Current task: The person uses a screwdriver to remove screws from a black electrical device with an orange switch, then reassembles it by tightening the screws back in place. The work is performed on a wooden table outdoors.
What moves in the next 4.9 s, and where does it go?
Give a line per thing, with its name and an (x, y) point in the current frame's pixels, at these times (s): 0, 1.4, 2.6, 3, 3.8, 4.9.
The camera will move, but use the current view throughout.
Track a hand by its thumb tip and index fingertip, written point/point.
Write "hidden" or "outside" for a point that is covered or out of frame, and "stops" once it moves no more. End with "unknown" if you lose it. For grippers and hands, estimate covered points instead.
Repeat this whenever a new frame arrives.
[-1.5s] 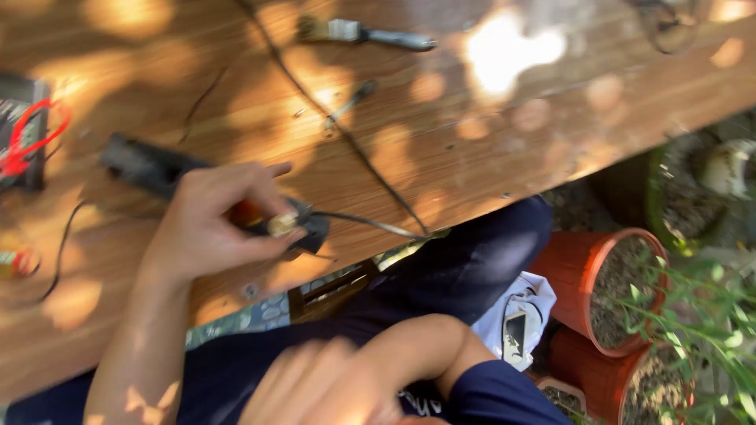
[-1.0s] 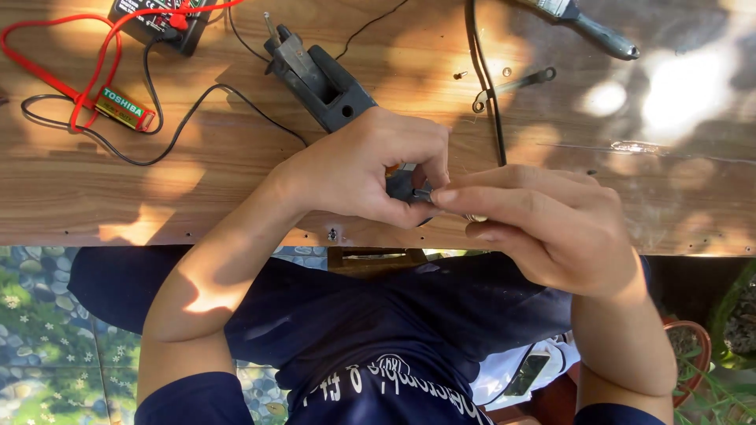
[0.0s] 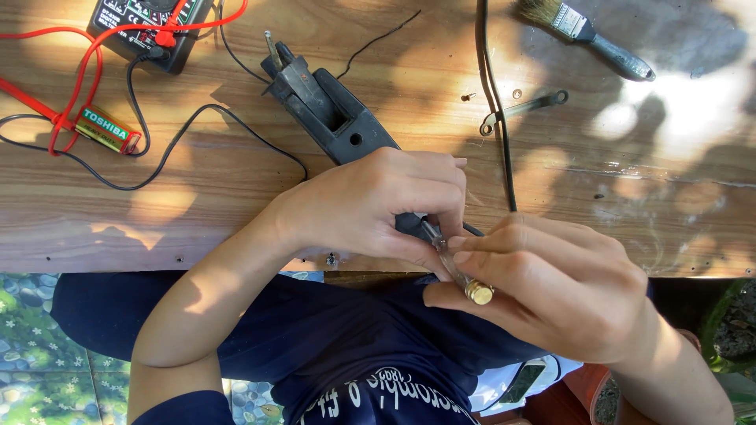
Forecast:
black electrical device with orange switch and cord: (360, 146) (350, 149) (353, 146) (354, 150) (346, 149) (330, 148)
clear-handled screwdriver with brass cap: (455, 263) (457, 253) (456, 255) (461, 263) (471, 242) (483, 235)
left hand: (443, 278)/(442, 241) (431, 257)/(446, 243) (441, 269)/(437, 244) (436, 279)/(459, 245) (439, 248)/(458, 237) (433, 257)/(435, 240)
right hand: (433, 295)/(461, 263) (459, 285)/(447, 255) (434, 293)/(473, 253) (450, 297)/(453, 255) (474, 251)/(478, 220) (487, 251)/(533, 247)

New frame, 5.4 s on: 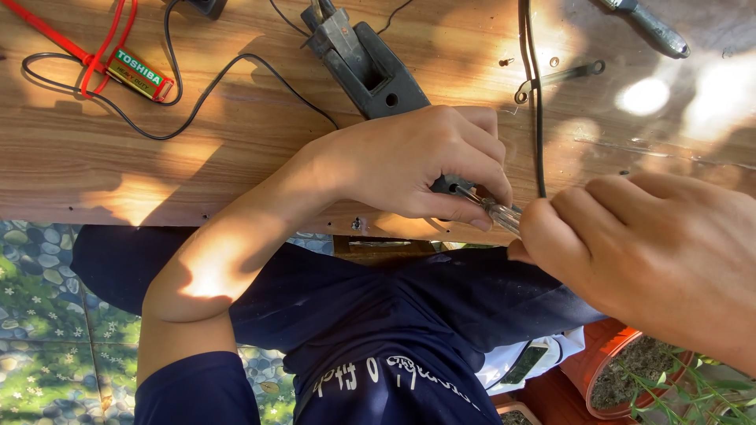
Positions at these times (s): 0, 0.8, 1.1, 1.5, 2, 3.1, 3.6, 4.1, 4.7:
black electrical device with orange switch and cord: (396, 104) (410, 102) (410, 122) (415, 168) (414, 159) (412, 160) (408, 161) (409, 160) (405, 154)
clear-handled screwdriver with brass cap: (517, 222) (513, 262) (468, 221) (514, 226) (508, 223) (647, 283) (623, 229) (571, 206) (569, 193)
left hand: (482, 226)/(498, 212) (493, 258)/(531, 156) (494, 174)/(517, 148) (460, 235)/(507, 162) (486, 181)/(501, 157) (472, 215)/(494, 158) (483, 232)/(490, 165) (482, 176)/(483, 159) (482, 173)/(482, 163)
right hand: (531, 245)/(553, 220) (494, 261)/(505, 251) (429, 226)/(461, 182) (478, 234)/(497, 186) (474, 231)/(495, 184) (675, 283)/(645, 274) (744, 231)/(653, 264) (654, 194)/(589, 247) (672, 165)/(589, 227)

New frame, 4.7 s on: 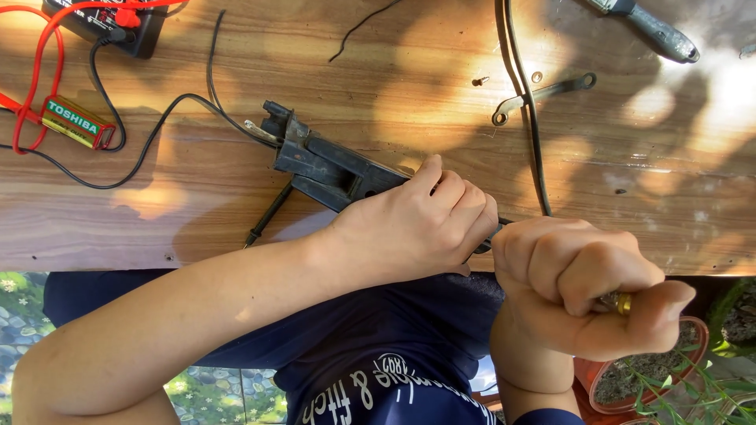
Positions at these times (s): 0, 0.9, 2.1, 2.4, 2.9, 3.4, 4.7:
black electrical device with orange switch and cord: (378, 185) (388, 193) (425, 191) (425, 196) (423, 195) (421, 194) (417, 191)
clear-handled screwdriver with brass cap: (555, 276) (523, 326) (577, 320) (586, 310) (558, 303) (559, 300) (588, 301)
left hand: (468, 207)/(466, 198) (474, 206)/(461, 209) (511, 220)/(512, 216) (514, 223)/(515, 217) (508, 234)/(518, 206) (505, 211)/(510, 198) (500, 252)/(520, 190)
right hand: (685, 281)/(579, 312) (608, 401)/(539, 370) (583, 325)/(613, 311) (575, 309)/(661, 345) (610, 387)/(601, 349) (574, 325)/(604, 330) (565, 301)/(599, 312)

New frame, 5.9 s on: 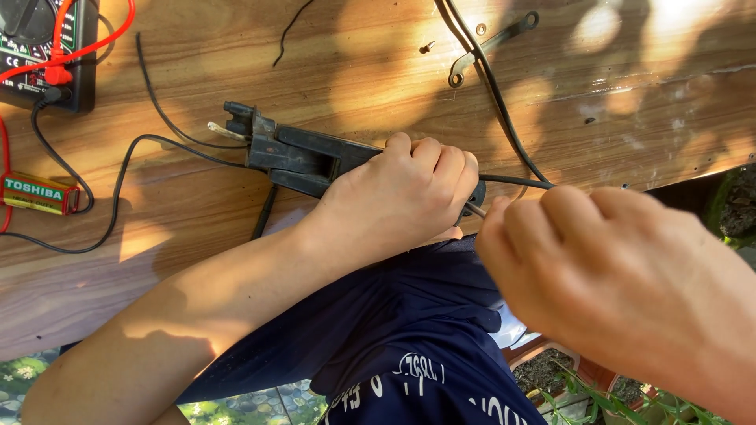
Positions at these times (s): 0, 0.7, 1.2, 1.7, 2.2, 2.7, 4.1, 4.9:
clear-handled screwdriver with brass cap: (520, 234) (530, 223) (542, 215) (540, 220) (520, 242) (513, 240) (520, 237) (534, 243)
left hand: (449, 212)/(437, 166) (451, 203)/(436, 161) (441, 171)/(434, 155) (436, 169)/(432, 159) (439, 171)/(430, 166) (434, 161)/(427, 160) (431, 152)/(420, 147) (436, 160)/(422, 158)
right hand: (540, 234)/(534, 220) (526, 249)/(536, 235) (522, 220)/(549, 226) (510, 220)/(536, 223) (447, 233)/(507, 244) (554, 319)/(541, 266) (527, 272)/(555, 248) (550, 259)/(562, 253)

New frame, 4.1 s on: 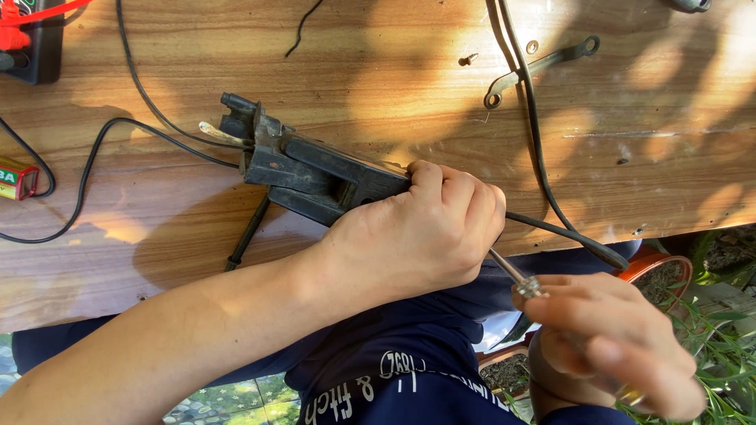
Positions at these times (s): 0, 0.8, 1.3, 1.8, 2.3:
clear-handled screwdriver with brass cap: (555, 316) (564, 316) (576, 310) (563, 319) (546, 323)
left hand: (464, 188)/(453, 180) (468, 196)/(452, 191) (462, 192)/(444, 193) (456, 192)/(446, 187) (451, 191)/(435, 190)
right hand: (555, 356)/(600, 347) (578, 337)/(597, 340) (602, 320)/(571, 308) (591, 351)/(597, 324) (560, 348)/(592, 326)

